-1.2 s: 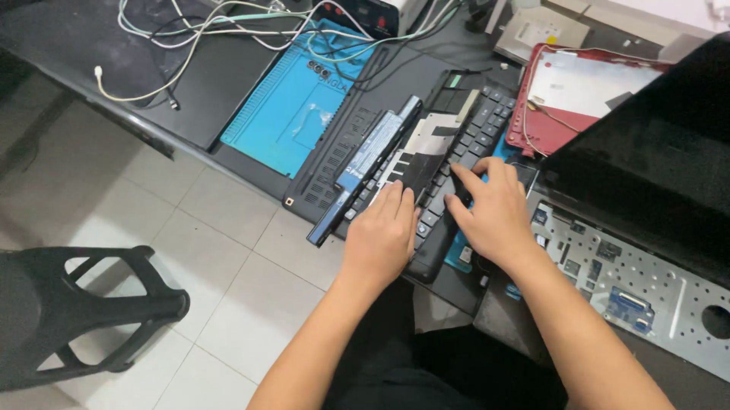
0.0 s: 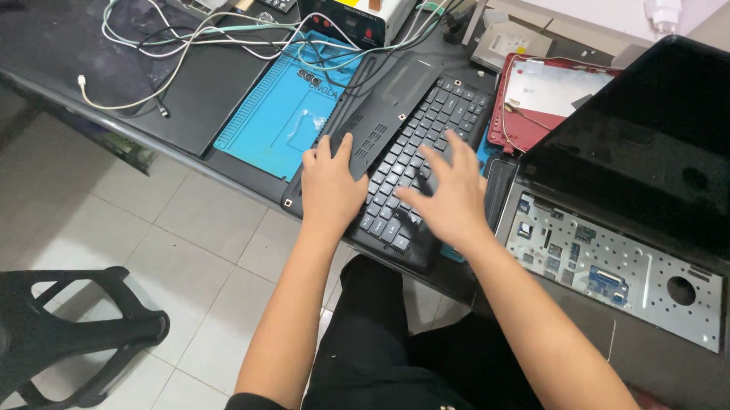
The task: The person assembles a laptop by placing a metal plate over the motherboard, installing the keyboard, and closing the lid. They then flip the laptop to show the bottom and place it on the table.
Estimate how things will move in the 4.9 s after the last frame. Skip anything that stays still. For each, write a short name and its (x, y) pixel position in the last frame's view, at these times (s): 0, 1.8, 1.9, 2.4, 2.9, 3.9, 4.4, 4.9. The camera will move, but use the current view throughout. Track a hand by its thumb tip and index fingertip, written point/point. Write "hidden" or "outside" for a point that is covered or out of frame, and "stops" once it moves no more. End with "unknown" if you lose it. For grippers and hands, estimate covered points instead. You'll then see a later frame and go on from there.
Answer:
black laptop keyboard: (420, 165) (542, 327) (576, 339) (643, 298) (647, 277) (639, 277) (637, 284) (637, 289)
left hand: (364, 177)/(347, 134) (344, 295)/(354, 281) (422, 271)/(427, 258) (549, 273)/(540, 229) (561, 284)/(566, 248) (546, 276)/(552, 241) (542, 268)/(540, 240) (531, 252)/(532, 219)
right hand: (404, 194)/(433, 145) outside outside (693, 378)/outside (689, 353)/outside (685, 349)/(723, 329) (710, 364)/outside (724, 360)/outside

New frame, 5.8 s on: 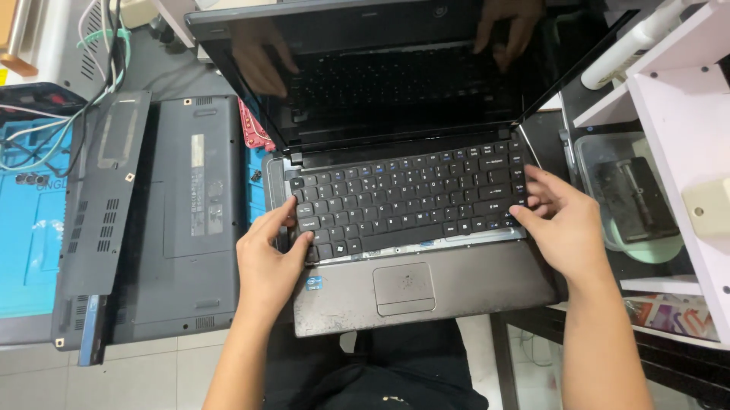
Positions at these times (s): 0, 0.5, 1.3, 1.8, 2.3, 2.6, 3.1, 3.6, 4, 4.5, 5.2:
black laptop keyboard: (408, 202) (403, 209) (409, 210) (408, 214) (408, 208) (408, 209) (402, 211) (400, 208) (396, 210) (397, 215) (405, 211)
left hand: (307, 236)/(290, 194) (305, 240)/(290, 197) (308, 244)/(296, 200) (319, 249)/(304, 217) (370, 245)/(349, 197) (372, 244)/(349, 195) (354, 259)/(311, 206) (355, 261)/(310, 209) (354, 261)/(308, 209) (355, 264)/(312, 207) (358, 261)/(315, 203)
right hand: (513, 210)/(526, 167) (509, 225)/(523, 185) (484, 199)/(500, 157) (440, 199)/(441, 164) (439, 206)/(442, 167) (439, 205)/(443, 166) (434, 204)/(446, 168) (320, 204)/(297, 183) (317, 201)/(300, 191) (327, 213)/(322, 188) (331, 219)/(311, 191)

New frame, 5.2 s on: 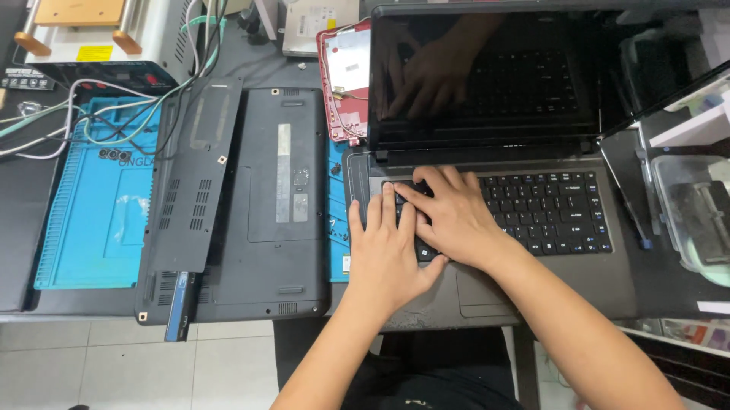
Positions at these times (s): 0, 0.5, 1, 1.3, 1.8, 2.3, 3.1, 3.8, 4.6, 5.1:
left hand: (440, 261)/(404, 200) (433, 269)/(398, 221) (429, 265)/(404, 221) (430, 261)/(407, 210) (446, 252)/(423, 196) (455, 244)/(442, 192) (473, 244)/(451, 187) (503, 243)/(497, 185) stops
right hand: (415, 217)/(399, 188) (414, 218)/(388, 185) (419, 221)/(408, 190) (434, 218)/(424, 188) (453, 221)/(455, 190) (458, 228)/(453, 193) (490, 227)/(501, 190) (540, 203)/(550, 172) (521, 201)/(508, 179) (546, 208)/(546, 180)

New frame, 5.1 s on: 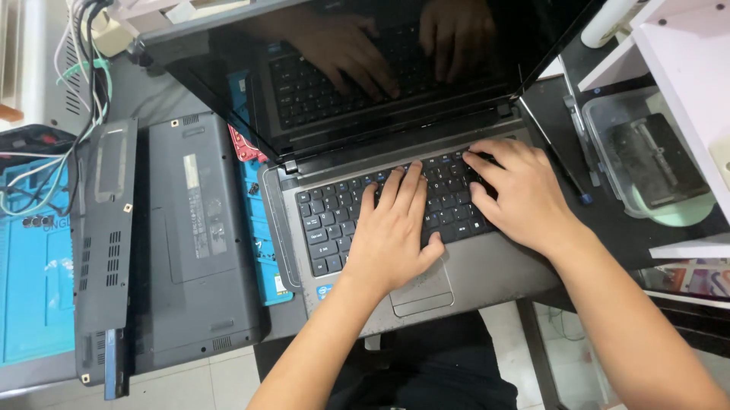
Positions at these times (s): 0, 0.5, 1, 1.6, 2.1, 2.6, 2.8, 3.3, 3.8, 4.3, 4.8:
black laptop keyboard: (417, 205) (409, 206) (408, 206) (411, 206) (403, 209) (404, 207) (405, 206) (408, 211) stops
left hand: (437, 237)/(420, 177) (449, 234)/(439, 174) (463, 225)/(456, 164) (471, 226)/(459, 167) (474, 222)/(471, 168) (472, 220)/(470, 160) (474, 218)/(470, 162) (484, 263)/(466, 203) (486, 264)/(469, 202) (486, 264)/(471, 200) (494, 236)/(464, 167)
right hand: (475, 189)/(468, 159) (457, 191)/(450, 168) (470, 182)/(468, 155) (478, 183)/(486, 148) (476, 184)/(483, 159) (479, 172)/(476, 154) (480, 169)/(477, 154) (506, 167)/(506, 136) (480, 136)/(509, 144) (466, 142)/(493, 145) (483, 159)/(491, 146)

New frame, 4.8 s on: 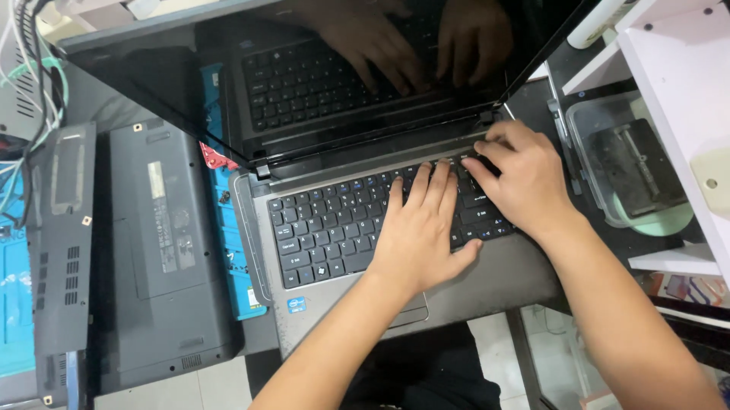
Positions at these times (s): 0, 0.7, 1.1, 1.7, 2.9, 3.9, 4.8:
left hand: (478, 244)/(448, 171) (478, 240)/(460, 166) (479, 240)/(458, 168) (412, 211)/(391, 163) (415, 211)/(393, 164) (413, 211)/(391, 163) (300, 222)/(277, 188)
right hand: (468, 163)/(478, 149) (472, 168)/(476, 143) (456, 147)/(480, 147) (446, 141)/(483, 151) (458, 154)/(471, 154) (453, 155)/(471, 152) (443, 158)/(465, 156)

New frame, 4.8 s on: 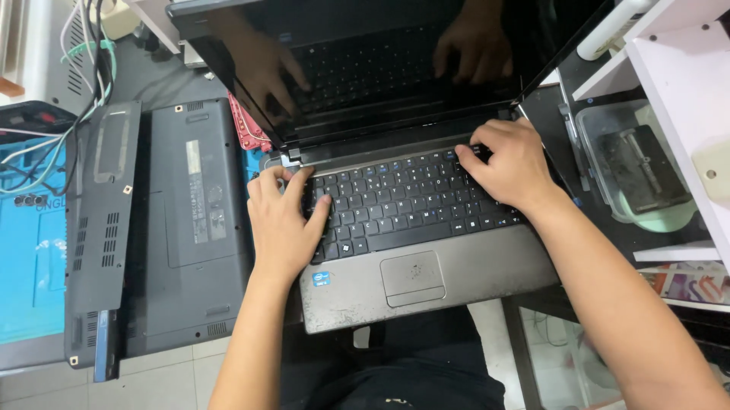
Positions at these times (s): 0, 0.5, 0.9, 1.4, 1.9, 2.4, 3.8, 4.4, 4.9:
left hand: (327, 202)/(309, 169) (354, 189)/(331, 172) (357, 157)/(330, 168) (352, 143)/(328, 169) (305, 142)/(315, 170) (294, 181)/(303, 181) (289, 209)/(289, 188) (310, 220)/(288, 178) (309, 226)/(291, 186)
right hand: (458, 150)/(478, 149) (457, 152)/(476, 153) (457, 154)/(474, 154) (459, 152)/(476, 153) (459, 154)/(472, 145) (312, 198)/(325, 178) (300, 188)/(327, 178) (316, 200)/(322, 173) (353, 223)/(352, 181)

